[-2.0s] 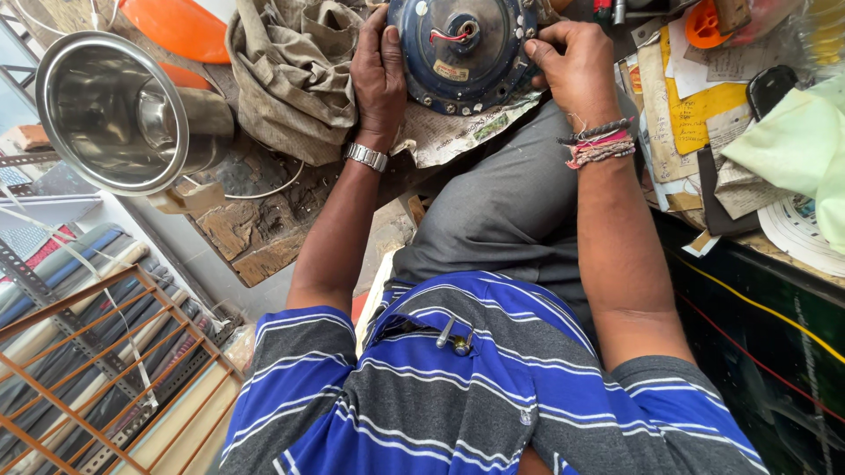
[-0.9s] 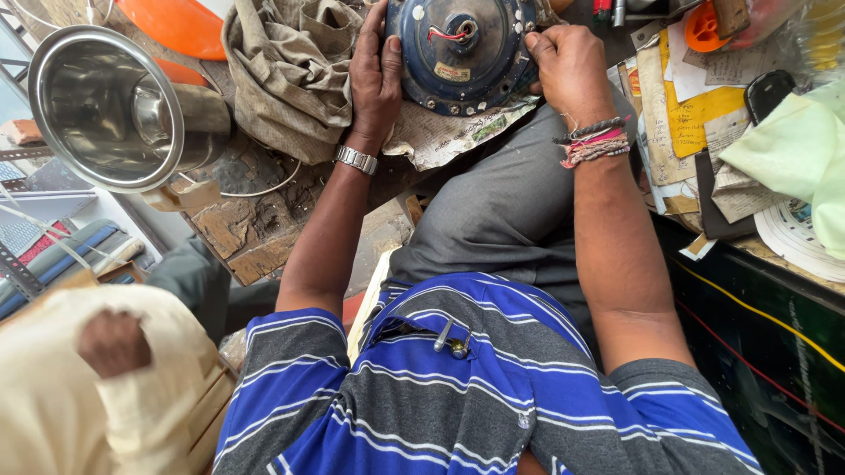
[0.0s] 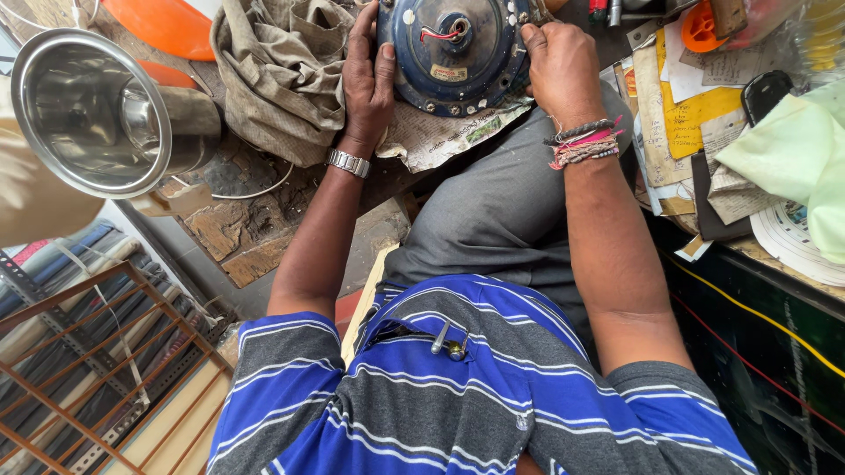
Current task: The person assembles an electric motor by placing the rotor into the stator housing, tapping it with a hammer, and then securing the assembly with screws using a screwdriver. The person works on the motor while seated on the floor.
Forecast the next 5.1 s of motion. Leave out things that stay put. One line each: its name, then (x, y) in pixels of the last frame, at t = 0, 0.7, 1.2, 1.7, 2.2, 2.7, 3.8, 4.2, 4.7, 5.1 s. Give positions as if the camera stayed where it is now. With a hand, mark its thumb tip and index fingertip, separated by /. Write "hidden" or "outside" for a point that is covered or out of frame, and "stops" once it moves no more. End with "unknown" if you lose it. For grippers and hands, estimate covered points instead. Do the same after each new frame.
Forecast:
right hand: (523, 24)/(532, 50) (519, 43)/(523, 48) (534, 35)/(534, 37) (509, 75)/(504, 76) (505, 73)/(514, 69) (490, 91)/(511, 91) (492, 97)/(501, 85) (490, 90)/(504, 81) (496, 88)/(509, 84) (495, 86)/(505, 84)

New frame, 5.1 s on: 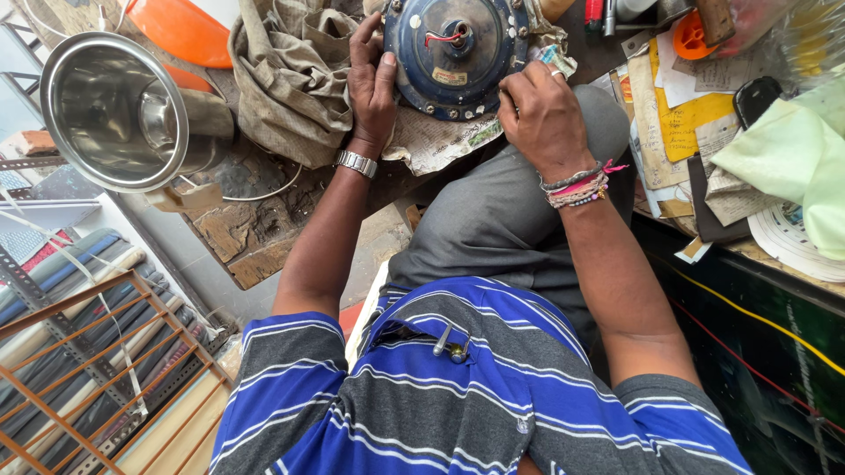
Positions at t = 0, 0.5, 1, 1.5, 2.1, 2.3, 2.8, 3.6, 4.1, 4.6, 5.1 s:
left hand: (388, 56)/(374, 14) (387, 57)/(372, 14) (386, 54)/(370, 14) (384, 52)/(371, 13) (387, 54)/(375, 16) (388, 52)/(376, 15) (398, 64)/(386, 27) (281, 219)/(272, 215) (269, 205)/(261, 208) (273, 168)/(260, 164) (290, 179)/(285, 172)
right hand: (499, 94)/(509, 92) (495, 92)/(515, 100) (487, 89)/(513, 93) (491, 89)/(509, 72) (437, 44)/(454, 24) (444, 59)/(476, 23) (506, 110)/(517, 107) (494, 118)/(504, 113) stops

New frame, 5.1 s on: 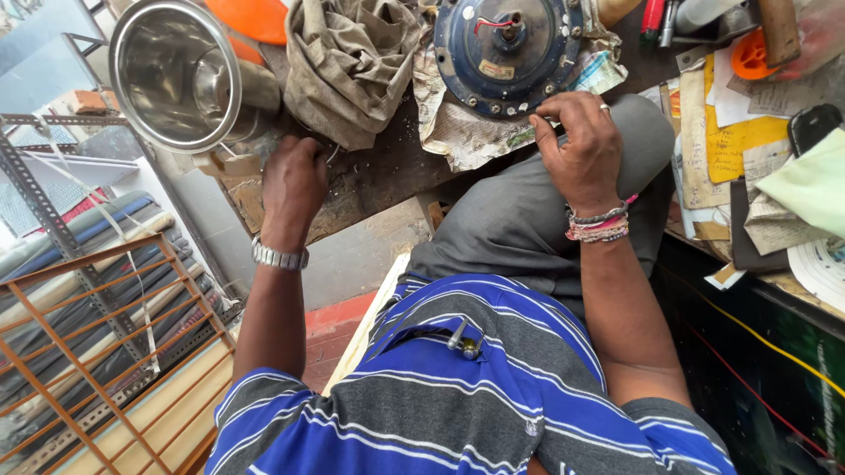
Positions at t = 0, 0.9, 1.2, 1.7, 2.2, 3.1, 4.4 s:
small metal screw: hidden hidden hidden hidden hidden (549, 95) (582, 78)
left hand: (322, 157)/(319, 149) (444, 56)/(443, 48) (443, 52)/(423, 49) (297, 150)/(289, 141) (336, 149)/(330, 137) (545, 110)/(549, 86) (524, 52)/outside
right hand: (533, 118)/(545, 114) (532, 113)/(543, 112) (531, 116)/(544, 113) (527, 119)/(536, 119) (528, 118)/(538, 116) (552, 98)/(552, 83) (577, 89)/(587, 78)

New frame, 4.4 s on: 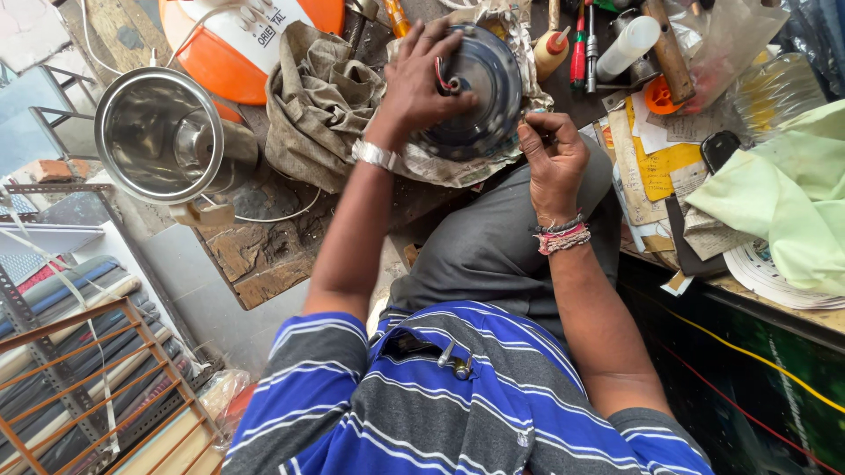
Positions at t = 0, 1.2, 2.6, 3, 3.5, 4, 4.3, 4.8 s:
small metal screw: (524, 119) (518, 101) hidden hidden hidden hidden hidden hidden
left hand: (474, 101)/(455, 32) (481, 115)/(464, 44) (481, 116)/(467, 44) (482, 115)/(468, 43) (481, 116)/(468, 42) (476, 120)/(427, 42) (487, 123)/(447, 43) (493, 120)/(454, 44)
right hand: (522, 128)/(529, 119) (520, 110)/(523, 92) (516, 108)/(525, 100) (513, 107)/(530, 104) (518, 108)/(521, 98) (500, 127)/(527, 140) (526, 95)/(532, 85) (516, 105)/(533, 100)

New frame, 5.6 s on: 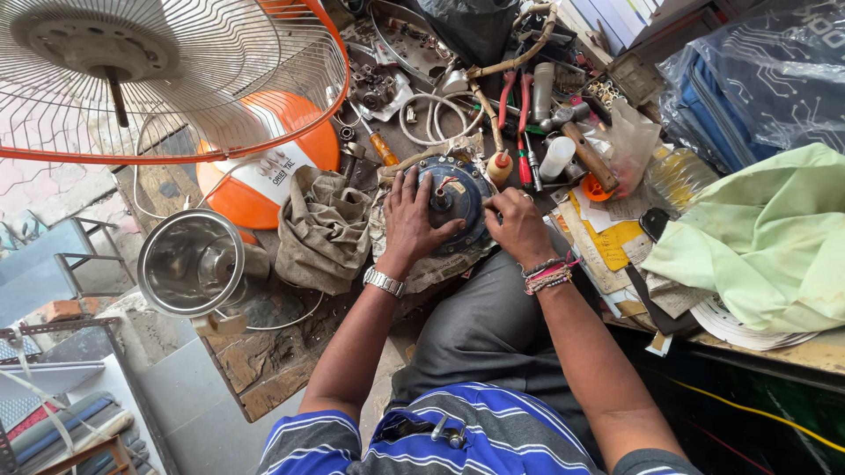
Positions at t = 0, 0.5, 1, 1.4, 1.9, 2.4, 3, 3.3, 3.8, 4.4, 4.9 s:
left hand: (461, 227)/(426, 173) (461, 227)/(426, 177) (464, 224)/(427, 176) (464, 222)/(428, 175) (463, 219)/(426, 175) (462, 219)/(427, 170) (460, 222)/(427, 174) (461, 222)/(427, 173) (424, 192)/(419, 161) (419, 166)/(413, 165) (433, 225)/(423, 183)
right hand: (484, 211)/(490, 206) (482, 213)/(496, 215) (482, 216)/(492, 205) (484, 217)/(488, 211) (482, 210)/(488, 206) (483, 217)/(484, 204) (470, 212)/(468, 196) (478, 217)/(480, 208) (480, 215)/(486, 212) stops

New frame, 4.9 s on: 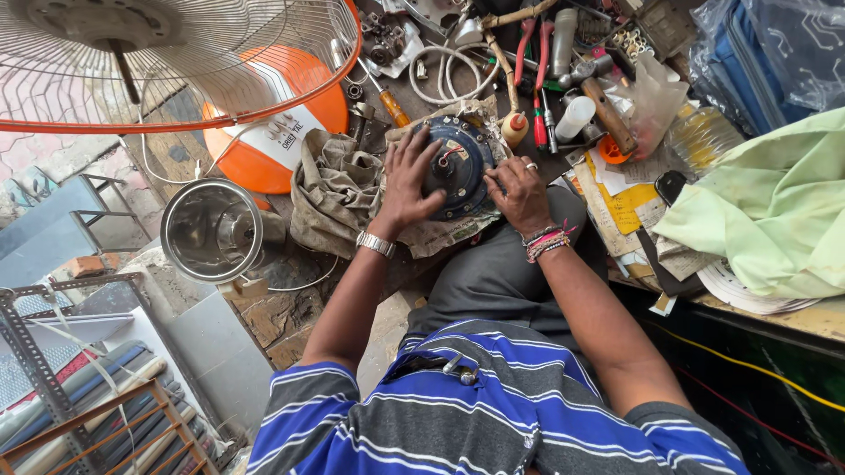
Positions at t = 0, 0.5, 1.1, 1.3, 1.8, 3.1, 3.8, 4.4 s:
small oil bottle with red nozzle: (514, 128) (514, 128) (527, 120) (551, 119) (595, 28) hidden hidden hidden
black-handled screwdriver: hidden hidden hidden hidden hidden (565, 67) (575, 122) (550, 121)
left hand: (443, 183)/(434, 138) (468, 164)/(435, 122) (466, 164)/(435, 121) (468, 162)/(436, 120) (468, 160)/(436, 119) (468, 153)/(438, 116) stops
right hand: (485, 177)/(494, 175) (516, 154)/(528, 148) (517, 124)/(541, 79) (557, 123)/(595, 78) (603, 22)/(613, 15) (557, 84)/(565, 54) (550, 125)/(594, 81) (531, 125)/(571, 85)

